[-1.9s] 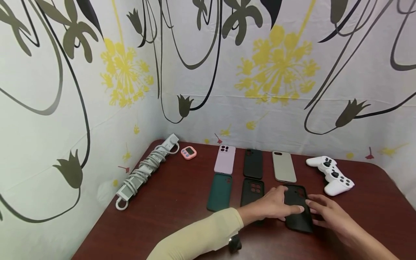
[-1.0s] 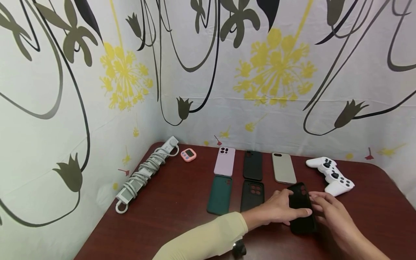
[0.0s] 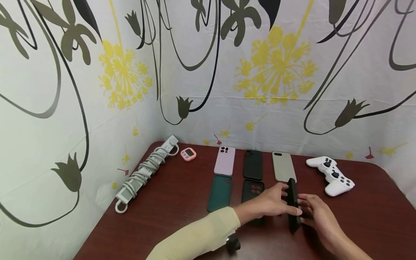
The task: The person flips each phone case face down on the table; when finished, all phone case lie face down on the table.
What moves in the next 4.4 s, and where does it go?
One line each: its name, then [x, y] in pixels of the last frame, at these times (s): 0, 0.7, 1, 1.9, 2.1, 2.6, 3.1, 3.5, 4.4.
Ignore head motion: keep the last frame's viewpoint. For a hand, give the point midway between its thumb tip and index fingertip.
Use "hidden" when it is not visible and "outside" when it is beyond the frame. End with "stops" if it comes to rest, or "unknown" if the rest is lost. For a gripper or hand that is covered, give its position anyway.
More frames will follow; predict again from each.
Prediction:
plain black phone case: [293, 204] [286, 205] [283, 205] [293, 201] [294, 200] stops
left hand: [298, 198] [288, 198] [282, 199] [287, 199] [288, 199] [288, 198] [288, 200] [289, 201] [286, 193]
right hand: [307, 194] [297, 200] [296, 201] [307, 195] [308, 195] [307, 196] [305, 200] [305, 201] [302, 193]

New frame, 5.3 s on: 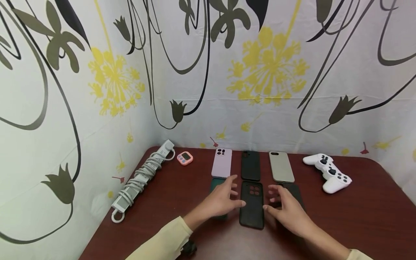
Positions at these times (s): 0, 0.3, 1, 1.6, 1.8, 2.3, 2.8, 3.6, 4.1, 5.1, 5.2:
dark phone case with cartoon print: [252, 204] [251, 205] [253, 205] [257, 206] [260, 205] [264, 203] [266, 201] [261, 200] [253, 201] stops
left hand: [245, 188] [244, 192] [248, 195] [254, 197] [257, 196] [263, 193] [268, 193] [264, 192] [255, 189] [244, 192] [245, 193]
right hand: [270, 195] [266, 197] [267, 197] [272, 192] [274, 191] [278, 188] [282, 185] [272, 188] [265, 193] [260, 196] [261, 195]

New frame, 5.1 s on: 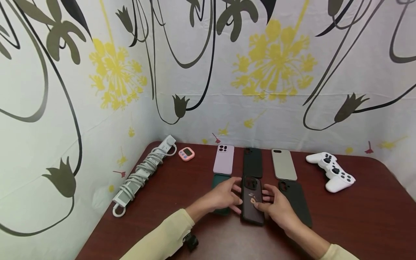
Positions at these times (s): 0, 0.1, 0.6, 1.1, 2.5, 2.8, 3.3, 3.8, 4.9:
dark green phone case: [219, 185] [219, 185] [219, 185] [219, 185] [219, 185] [219, 185] [219, 185] [219, 185] [222, 193]
left hand: [247, 190] [247, 190] [248, 189] [251, 187] [250, 191] [249, 187] [225, 179] [217, 184] [219, 187]
right hand: [263, 193] [263, 193] [266, 188] [268, 188] [266, 193] [264, 187] [250, 185] [235, 188] [233, 188]

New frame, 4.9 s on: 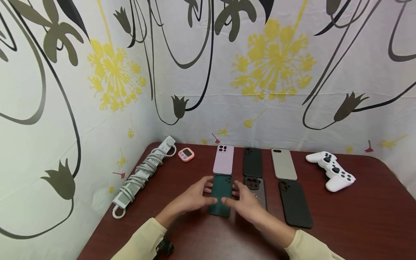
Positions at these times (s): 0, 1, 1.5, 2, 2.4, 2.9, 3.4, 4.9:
dark green phone case: [221, 195] [220, 192] [219, 192] [215, 191] [213, 190] [212, 189] [211, 189] [220, 192]
left hand: [219, 188] [224, 184] [223, 184] [220, 182] [215, 181] [211, 181] [208, 180] [214, 189]
right hand: [233, 188] [236, 183] [229, 185] [222, 190] [219, 193] [220, 193] [221, 189] [229, 191]

